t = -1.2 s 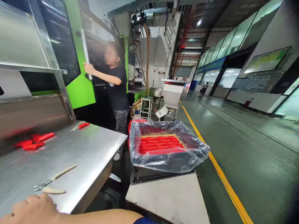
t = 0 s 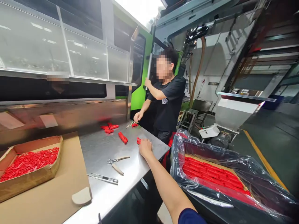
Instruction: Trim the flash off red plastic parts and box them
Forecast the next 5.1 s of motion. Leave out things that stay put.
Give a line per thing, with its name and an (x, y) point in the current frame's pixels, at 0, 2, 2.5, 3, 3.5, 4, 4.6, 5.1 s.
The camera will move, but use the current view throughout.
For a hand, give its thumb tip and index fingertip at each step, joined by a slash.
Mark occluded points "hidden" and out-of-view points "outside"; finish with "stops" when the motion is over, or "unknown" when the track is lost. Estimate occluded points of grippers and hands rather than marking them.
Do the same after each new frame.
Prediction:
red plastic tubular part: (139, 141) outside outside outside outside outside outside hidden
beige-handled cutting pliers: (117, 164) (117, 164) (117, 164) (116, 164) outside outside outside hidden
right hand: (138, 143)/(141, 141) outside outside/(66, 221) (119, 171)/(123, 164) outside outside outside outside

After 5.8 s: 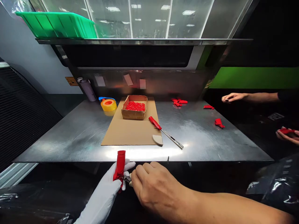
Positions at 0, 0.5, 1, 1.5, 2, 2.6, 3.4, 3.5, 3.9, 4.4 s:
red plastic tubular part: (120, 169) (121, 167) (119, 166) (124, 121) (123, 107) (121, 129) stops
red plastic tubular part: (155, 123) (155, 123) (155, 123) (155, 123) (155, 123) (154, 123) (124, 152) (125, 155) stops
beige-handled cutting pliers: (130, 180) (130, 181) (133, 174) (158, 144) (169, 124) (161, 118) (144, 153) (143, 157) (142, 159) (146, 161)
left hand: (124, 182)/(132, 164) (127, 179)/(134, 166) (122, 171)/(126, 159) (126, 120)/(129, 117) (123, 106)/(124, 105) (119, 127)/(118, 120) (132, 155)/(133, 155) (136, 157)/(134, 158) (141, 164)/(138, 158) (129, 161)/(131, 162)
right hand: (142, 184)/(140, 185) (140, 186)/(138, 184) (137, 189)/(142, 178) (164, 154)/(160, 148) (167, 133)/(168, 127) (160, 125)/(158, 122) (143, 165)/(145, 154) (144, 167)/(146, 155) (146, 171)/(145, 155) (150, 174)/(149, 158)

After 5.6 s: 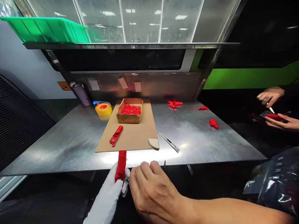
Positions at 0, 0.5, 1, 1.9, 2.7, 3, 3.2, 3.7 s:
right hand: (140, 188)/(140, 188) (138, 186)/(137, 183) (137, 187)/(137, 183) (136, 186)/(136, 184) (134, 185)/(135, 184) (132, 189)/(136, 183) (134, 186)/(136, 182) (135, 184)/(135, 183)

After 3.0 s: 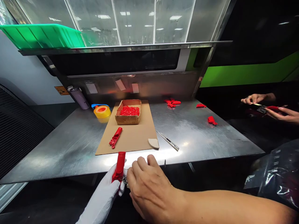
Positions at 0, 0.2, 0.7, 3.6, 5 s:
red plastic tubular part: (119, 169) (119, 169) (119, 170) hidden (125, 109)
beige-handled cutting pliers: (126, 182) (127, 182) (126, 181) hidden (165, 139)
right hand: (133, 190)/(136, 183) (134, 187)/(137, 183) (136, 184)/(136, 183) (133, 184)/(133, 177) (167, 145)/(166, 139)

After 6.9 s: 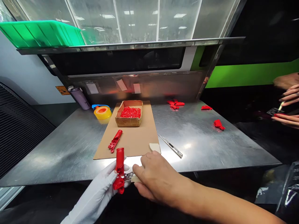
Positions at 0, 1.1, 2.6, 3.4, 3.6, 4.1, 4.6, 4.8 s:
red plastic tubular part: (120, 170) (115, 190) (113, 219) (109, 213) (106, 210) (114, 212) (110, 205) (110, 204)
beige-handled cutting pliers: (134, 177) (178, 150) stops
metal utility knife: (171, 146) (164, 141) (138, 193) (137, 200) (138, 197) (123, 202) (138, 189) (138, 188)
left hand: (122, 169)/(127, 159) (130, 192)/(121, 200) (130, 208)/(130, 214) (127, 205)/(129, 210) (127, 205)/(128, 204) (129, 206)/(130, 209) (125, 205)/(120, 208) (125, 205)/(119, 208)
right hand: (138, 182)/(141, 176) (168, 143)/(166, 144) (128, 203)/(139, 200) (126, 209)/(138, 207) (123, 217)/(137, 215) (119, 215)/(110, 206) (128, 193)/(134, 196) (128, 192)/(135, 194)

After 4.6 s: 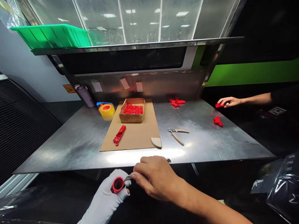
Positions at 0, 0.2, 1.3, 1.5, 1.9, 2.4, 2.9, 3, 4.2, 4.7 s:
red plastic tubular part: (118, 185) (118, 185) (114, 181) (117, 181) (122, 184) (121, 184) (112, 181) (115, 177) (122, 174) (122, 174)
metal utility knife: (143, 172) (142, 171) (135, 176) (131, 183) (140, 167) (141, 162) (133, 185) (134, 181) (131, 181) (129, 187)
cream wedge-shaped pad: (156, 142) (156, 142) (156, 142) (156, 142) (156, 142) (156, 142) (156, 142) (156, 142) (122, 171) (121, 176)
left hand: (131, 185)/(127, 188) (131, 185)/(126, 189) (128, 180)/(127, 181) (131, 180)/(128, 183) (134, 183)/(132, 187) (132, 184)/(132, 183) (108, 170)/(115, 161) (109, 168)/(116, 161) (126, 162)/(125, 170) (125, 161)/(131, 163)
right hand: (133, 176)/(139, 178) (133, 175)/(139, 177) (128, 186)/(134, 183) (127, 189)/(123, 183) (127, 172)/(133, 174) (131, 164)/(139, 170) (123, 191)/(129, 194) (122, 191)/(129, 192) (127, 179)/(126, 180) (126, 178)/(124, 177)

